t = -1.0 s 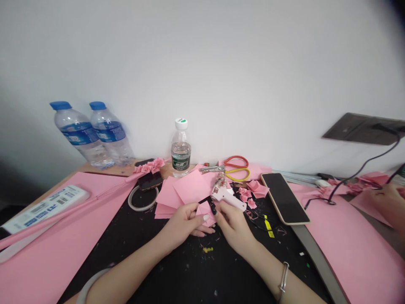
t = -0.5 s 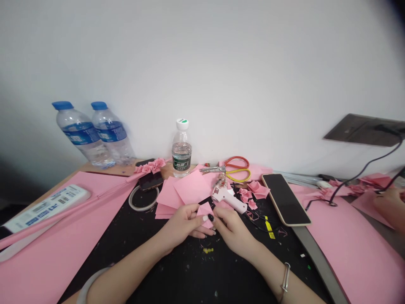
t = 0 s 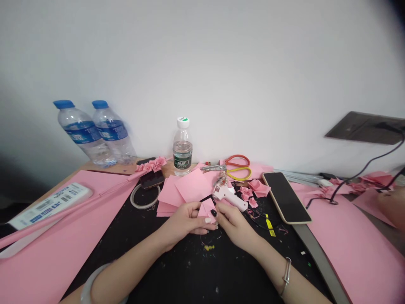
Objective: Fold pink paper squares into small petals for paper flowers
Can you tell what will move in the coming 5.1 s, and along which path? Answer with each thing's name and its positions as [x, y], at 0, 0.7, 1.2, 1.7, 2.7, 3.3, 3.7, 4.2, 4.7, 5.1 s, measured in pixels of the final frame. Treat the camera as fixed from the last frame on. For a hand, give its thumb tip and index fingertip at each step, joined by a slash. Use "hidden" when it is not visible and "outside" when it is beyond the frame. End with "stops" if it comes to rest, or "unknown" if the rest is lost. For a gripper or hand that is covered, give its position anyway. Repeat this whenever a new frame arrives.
small folded pink paper: [207, 210] [207, 210] [206, 210] [206, 212] [205, 213] [210, 216] [214, 212] [216, 212] [215, 217] [213, 215]
left hand: [214, 219]/[214, 212] [212, 215]/[212, 214] [214, 218]/[212, 217] [216, 220]/[213, 217] [213, 218]/[215, 219] [212, 216]/[211, 221] [215, 218]/[216, 220] [217, 220]/[217, 223] [217, 224]/[220, 230] [216, 224]/[218, 232]
right hand: [214, 212]/[218, 223] [215, 211]/[222, 224] [214, 214]/[221, 226] [213, 214]/[220, 227] [215, 214]/[216, 227] [221, 207]/[222, 212] [217, 213]/[216, 209] [216, 213]/[216, 209] [217, 213]/[222, 219] [215, 216]/[217, 223]

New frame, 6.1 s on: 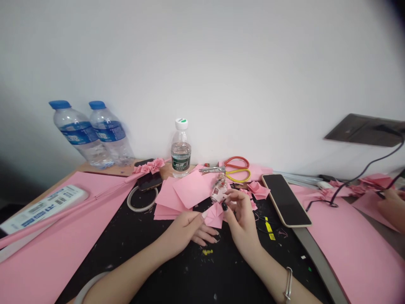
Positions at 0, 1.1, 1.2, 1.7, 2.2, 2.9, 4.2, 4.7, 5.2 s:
small folded pink paper: [213, 216] [214, 218] [213, 217] [214, 218] [214, 220] [211, 223] [210, 224] [206, 217] [205, 218]
left hand: [208, 212]/[207, 227] [208, 216]/[209, 229] [209, 219]/[211, 230] [213, 222]/[214, 231] [211, 219]/[205, 230] [208, 217]/[204, 229] [210, 217]/[204, 227] [210, 218]/[211, 222] [211, 222]/[212, 230]
right hand: [227, 205]/[229, 199] [210, 215]/[213, 219] [209, 214]/[214, 220] [210, 211]/[214, 219] [208, 218]/[213, 225] [212, 210]/[212, 225] [215, 211]/[222, 228] [218, 210]/[217, 213] [214, 217]/[212, 217]

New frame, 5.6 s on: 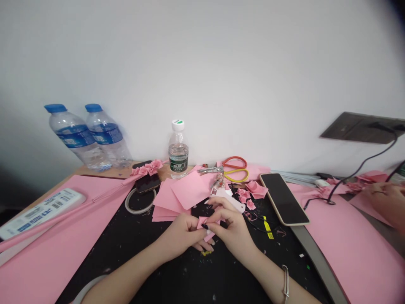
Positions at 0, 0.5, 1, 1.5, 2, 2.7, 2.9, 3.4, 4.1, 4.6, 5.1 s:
small folded pink paper: [206, 226] [203, 223] [206, 224] [208, 245] [204, 214] [205, 215] [206, 217] [207, 213] [208, 213] [208, 211] [207, 218]
left hand: [211, 233]/[215, 242] [211, 223]/[213, 234] [212, 228]/[213, 241] [212, 245]/[213, 263] [207, 217]/[208, 223] [206, 218]/[212, 215] [210, 224]/[209, 228] [201, 208]/[207, 220] [201, 213]/[208, 213] [201, 214]/[209, 212] [207, 221]/[206, 218]
right hand: [209, 224]/[209, 229] [216, 219]/[202, 221] [219, 212]/[211, 211] [206, 228]/[218, 244] [217, 209]/[217, 213] [211, 216]/[208, 216] [211, 214]/[209, 217] [212, 212]/[211, 214] [212, 211]/[212, 213] [212, 210]/[213, 213] [209, 215]/[209, 217]

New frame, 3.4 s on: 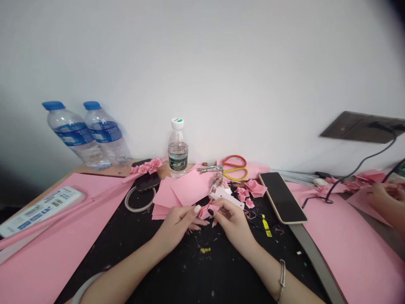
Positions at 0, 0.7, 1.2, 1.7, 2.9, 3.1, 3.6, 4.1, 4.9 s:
small folded pink paper: [206, 211] [207, 211] [208, 209] [206, 217] stops
left hand: [200, 207]/[206, 218] [201, 211]/[208, 211] [200, 212]/[209, 210] [206, 219]/[205, 216] [205, 216]/[197, 219] [210, 225]/[201, 220] [210, 230]/[204, 219] [210, 233]/[206, 216] [208, 221]/[207, 221]
right hand: [211, 211]/[210, 213] [211, 209]/[211, 211] [212, 209]/[212, 211] [208, 213]/[208, 215] [208, 212]/[217, 222] [208, 214]/[218, 224] [207, 213]/[217, 223] [208, 213]/[217, 222] [210, 213]/[209, 214]

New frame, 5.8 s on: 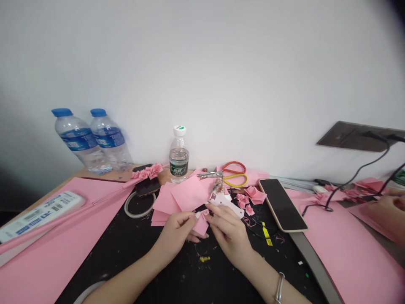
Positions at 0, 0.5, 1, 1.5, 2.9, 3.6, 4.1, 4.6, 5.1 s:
small folded pink paper: [201, 223] [198, 220] [207, 239] [207, 233] [206, 242] [206, 235] [207, 237] [203, 221] [206, 223]
left hand: [202, 214]/[203, 226] [203, 214]/[205, 217] [211, 237]/[212, 244] [211, 238]/[212, 247] [207, 241]/[210, 256] [210, 235]/[209, 248] [208, 241]/[208, 251] [208, 222]/[208, 227] [211, 232]/[212, 233]
right hand: [213, 223]/[202, 218] [215, 230]/[199, 219] [206, 229]/[213, 234] [213, 219]/[212, 230] [205, 230]/[201, 234] [217, 222]/[202, 226] [205, 228]/[217, 241] [216, 216]/[212, 216] [208, 224]/[206, 224]

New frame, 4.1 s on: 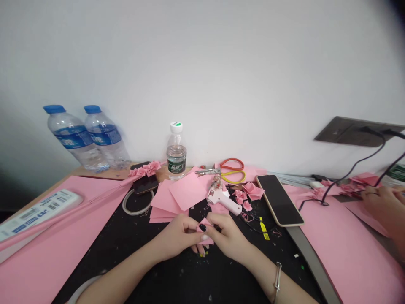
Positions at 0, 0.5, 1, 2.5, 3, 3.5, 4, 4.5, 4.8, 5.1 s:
small folded pink paper: [205, 233] [201, 218] [205, 220] [207, 235] [206, 226] [204, 227] [207, 212] [202, 217] [202, 220] [199, 219]
left hand: [206, 238]/[206, 247] [206, 219]/[206, 223] [209, 228]/[210, 230] [210, 240]/[212, 248] [208, 231]/[206, 240] [202, 246]/[202, 242] [203, 218]/[197, 220] [206, 217]/[208, 218] [207, 218]/[210, 221] [204, 214]/[207, 219]
right hand: [203, 224]/[215, 237] [214, 213]/[210, 213] [206, 221]/[204, 220] [204, 225]/[214, 234] [213, 212]/[218, 221] [201, 239]/[211, 239] [212, 211]/[212, 225] [210, 212]/[203, 209] [212, 214]/[204, 211] [211, 219]/[201, 211]

